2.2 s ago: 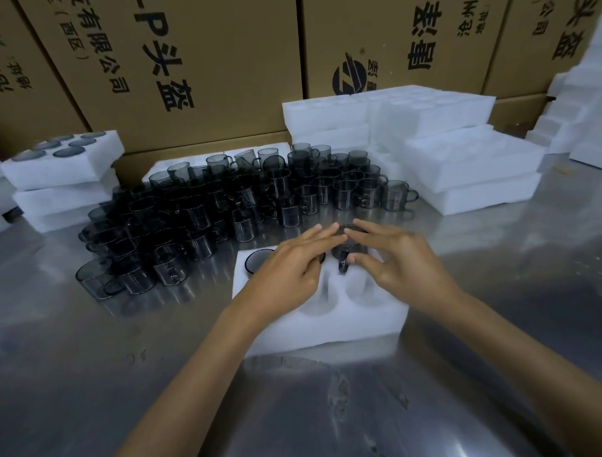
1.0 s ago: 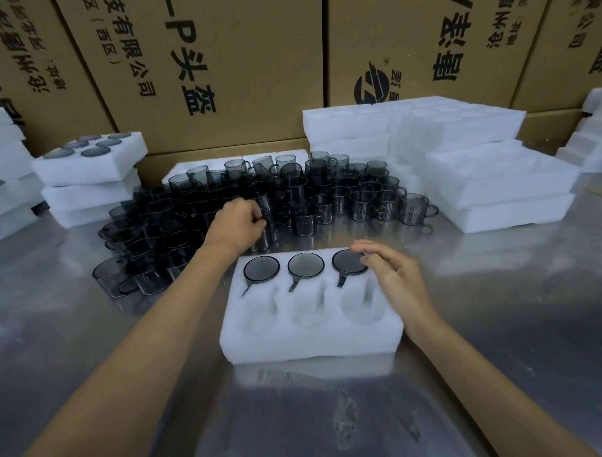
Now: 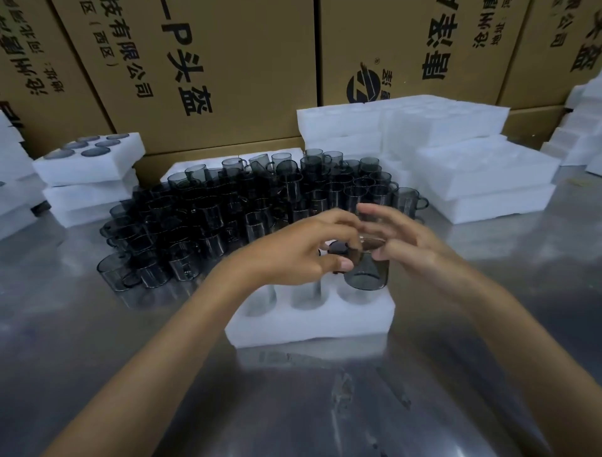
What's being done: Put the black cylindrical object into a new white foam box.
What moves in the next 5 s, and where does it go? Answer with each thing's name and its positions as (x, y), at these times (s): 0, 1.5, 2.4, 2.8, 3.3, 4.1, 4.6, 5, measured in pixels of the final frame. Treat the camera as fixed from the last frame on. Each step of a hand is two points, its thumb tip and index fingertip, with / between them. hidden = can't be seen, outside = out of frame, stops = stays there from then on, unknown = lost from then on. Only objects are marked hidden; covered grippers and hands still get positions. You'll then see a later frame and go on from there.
smoky black glass cup: (365, 263) (352, 286) stops
smoky black glass cup: hidden (239, 198) (289, 218) (315, 268) (312, 279) (310, 289) stops
smoky black glass cup: hidden hidden hidden hidden hidden hidden (212, 220) (257, 240)
left hand: (351, 264)/(356, 261) (245, 205)/(245, 185) (298, 217)/(278, 214) (340, 272)/(304, 256) (336, 274)/(314, 277) (332, 279)/(313, 232) (216, 218)/(210, 210) (260, 253)/(256, 253)
right hand: (369, 254)/(355, 212) (370, 222)/(362, 223) (335, 225)/(334, 202) (312, 303)/(301, 245) (305, 301)/(301, 242) (302, 289)/(290, 253) (331, 233)/(323, 223) (297, 247)/(289, 216)

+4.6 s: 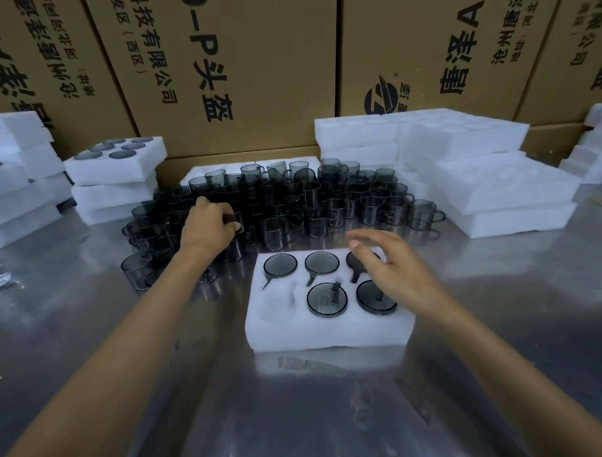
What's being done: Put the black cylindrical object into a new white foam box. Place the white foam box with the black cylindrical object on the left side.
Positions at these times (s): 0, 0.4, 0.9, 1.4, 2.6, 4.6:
white foam tray: (329, 300) (329, 300) (329, 300) (329, 300) (263, 184) (69, 243)
smoky black glass cup: (362, 261) (362, 261) (362, 261) (362, 261) (291, 138) (57, 222)
smoky black glass cup: (376, 297) (376, 297) hidden hidden (305, 168) (93, 207)
smoky black glass cup: (326, 299) (326, 299) (326, 299) (326, 299) (258, 186) (88, 222)
smoky black glass cup: (231, 224) (279, 246) (277, 292) (276, 297) (209, 205) (83, 237)
left hand: (236, 223)/(230, 214) (282, 259)/(278, 259) (275, 313)/(294, 267) (278, 293)/(290, 264) (210, 207)/(211, 197) (91, 236)/(60, 266)
right hand: (352, 243)/(343, 232) (318, 254)/(311, 224) (304, 292)/(287, 268) (307, 283)/(286, 262) (376, 218)/(356, 216) (358, 259)/(342, 264)

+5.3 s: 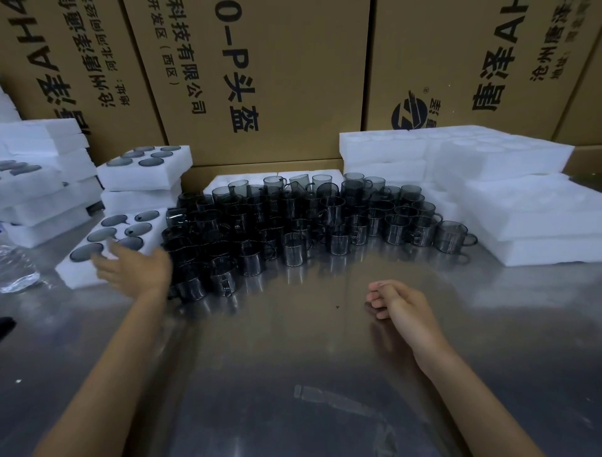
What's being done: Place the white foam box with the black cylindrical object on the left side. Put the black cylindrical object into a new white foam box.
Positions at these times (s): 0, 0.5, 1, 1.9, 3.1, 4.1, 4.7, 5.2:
white foam tray: (529, 204) (529, 204) (529, 204) (383, 304) (371, 337) stops
smoky black glass cup: hidden hidden hidden hidden (317, 251) (313, 291) (312, 295) (316, 295)
left hand: (153, 251)/(111, 245) (363, 288)/(366, 263) (394, 291)/(393, 276) (332, 271)/(350, 262) (298, 237)/(312, 237) (301, 271)/(318, 261) (305, 282)/(317, 266) (262, 251)/(268, 239)
right hand: (383, 289)/(367, 289) (408, 260)/(398, 253) (511, 230)/(530, 202) (361, 354)/(347, 330) (332, 264)/(334, 254) (323, 305)/(322, 289) (328, 316)/(310, 291) (324, 317)/(310, 298)

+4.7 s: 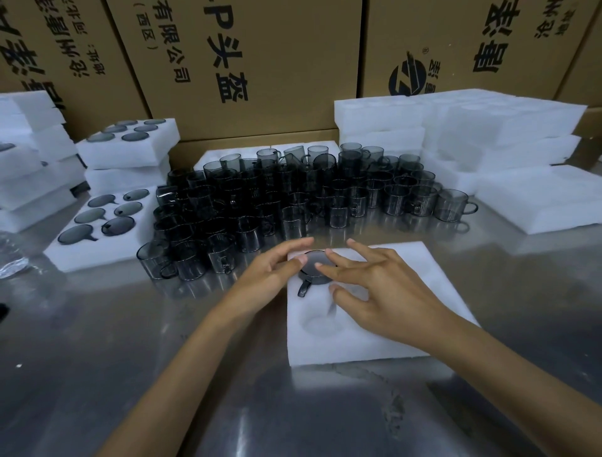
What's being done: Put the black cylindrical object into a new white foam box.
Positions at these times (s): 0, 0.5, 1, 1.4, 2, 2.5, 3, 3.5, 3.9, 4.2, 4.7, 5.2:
smoky black glass cup: hidden hidden (187, 204) (353, 239) (367, 261) stops
smoky black glass cup: hidden hidden hidden hidden hidden hidden (244, 198) (438, 242) (440, 257) (438, 258) (440, 261) (434, 262)
left hand: (306, 255)/(318, 239) (260, 225)/(266, 213) (201, 211)/(200, 204) (335, 250)/(339, 242) (358, 270)/(364, 236) (298, 213)/(300, 193) (253, 199)/(243, 193) (428, 256)/(399, 250) (425, 255)/(407, 258) (417, 262)/(409, 256) (405, 258)/(415, 236) (390, 256)/(401, 242)
right hand: (332, 287)/(313, 264) (328, 289)/(312, 271) (343, 267)/(323, 253) (371, 231)/(364, 197) (380, 258)/(364, 231) (373, 268)/(358, 245) (375, 264)/(361, 242) (427, 230)/(414, 216) (430, 240)/(409, 234) (425, 255)/(415, 239) (425, 263)/(413, 236) (422, 263)/(413, 244)

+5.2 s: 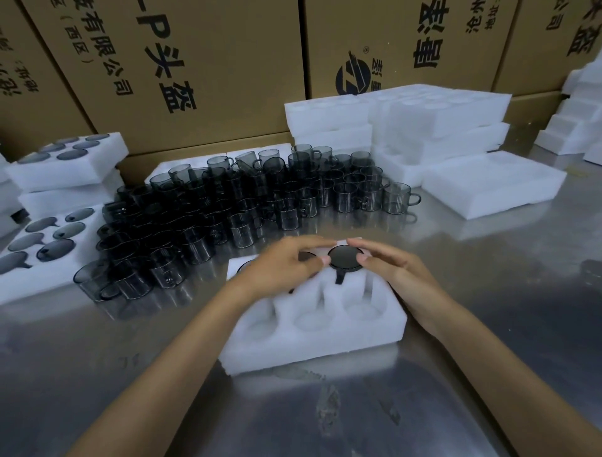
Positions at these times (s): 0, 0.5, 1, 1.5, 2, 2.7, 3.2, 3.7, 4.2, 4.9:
white foam tray: (314, 309) (314, 309) (314, 309) (314, 309) (314, 309) (299, 278) stops
smoky black glass cup: (345, 258) (322, 262) stops
smoky black glass cup: hidden (238, 228) (241, 300) (248, 317) (245, 287) stops
smoky black glass cup: hidden hidden hidden hidden hidden (178, 262) (296, 227) (294, 264) (301, 276) (302, 276)
left hand: (328, 254)/(339, 239) (240, 231)/(240, 229) (258, 313)/(249, 286) (269, 337)/(272, 291) (233, 283)/(247, 270) (179, 255)/(185, 256) (288, 212)/(285, 228) (294, 278)/(294, 236) (314, 295)/(299, 263) (202, 251)/(199, 249)
right hand: (357, 257)/(348, 240) (363, 268)/(355, 236) (360, 256)/(351, 225) (263, 309)/(257, 281) (258, 318)/(256, 277) (248, 267)/(254, 242) (272, 245)/(295, 212) (302, 262)/(299, 227) (306, 277)/(301, 258) (371, 228)/(360, 225)

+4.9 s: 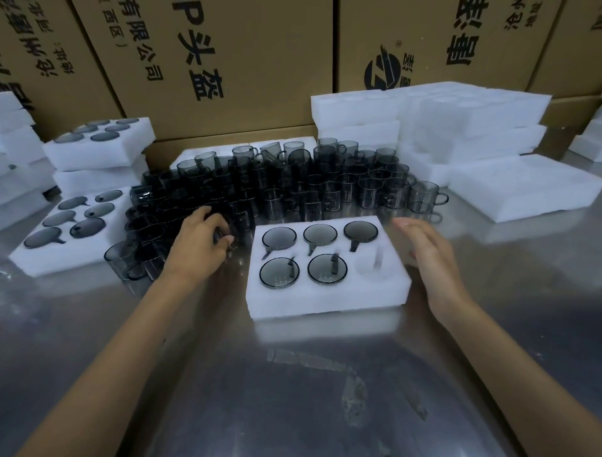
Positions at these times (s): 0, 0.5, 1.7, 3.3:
white foam tray: (325, 267) (325, 267) (325, 267) (102, 178)
smoky black glass cup: (279, 238) (279, 238) (279, 238) (91, 152)
smoky black glass cup: (320, 235) (320, 235) (320, 235) (116, 152)
smoky black glass cup: (360, 232) (360, 232) (360, 232) (143, 152)
smoky black glass cup: (279, 272) (279, 272) (279, 272) (49, 165)
smoky black glass cup: (327, 269) hidden hidden (76, 169)
smoky black glass cup: (219, 232) (375, 243) (379, 265) (100, 171)
left hand: (228, 238)/(226, 235) (398, 252)/(378, 210) (391, 262)/(375, 247) unknown
right hand: (402, 224)/(390, 221) (408, 229)/(393, 223) (386, 253)/(378, 248) (102, 168)/(179, 160)

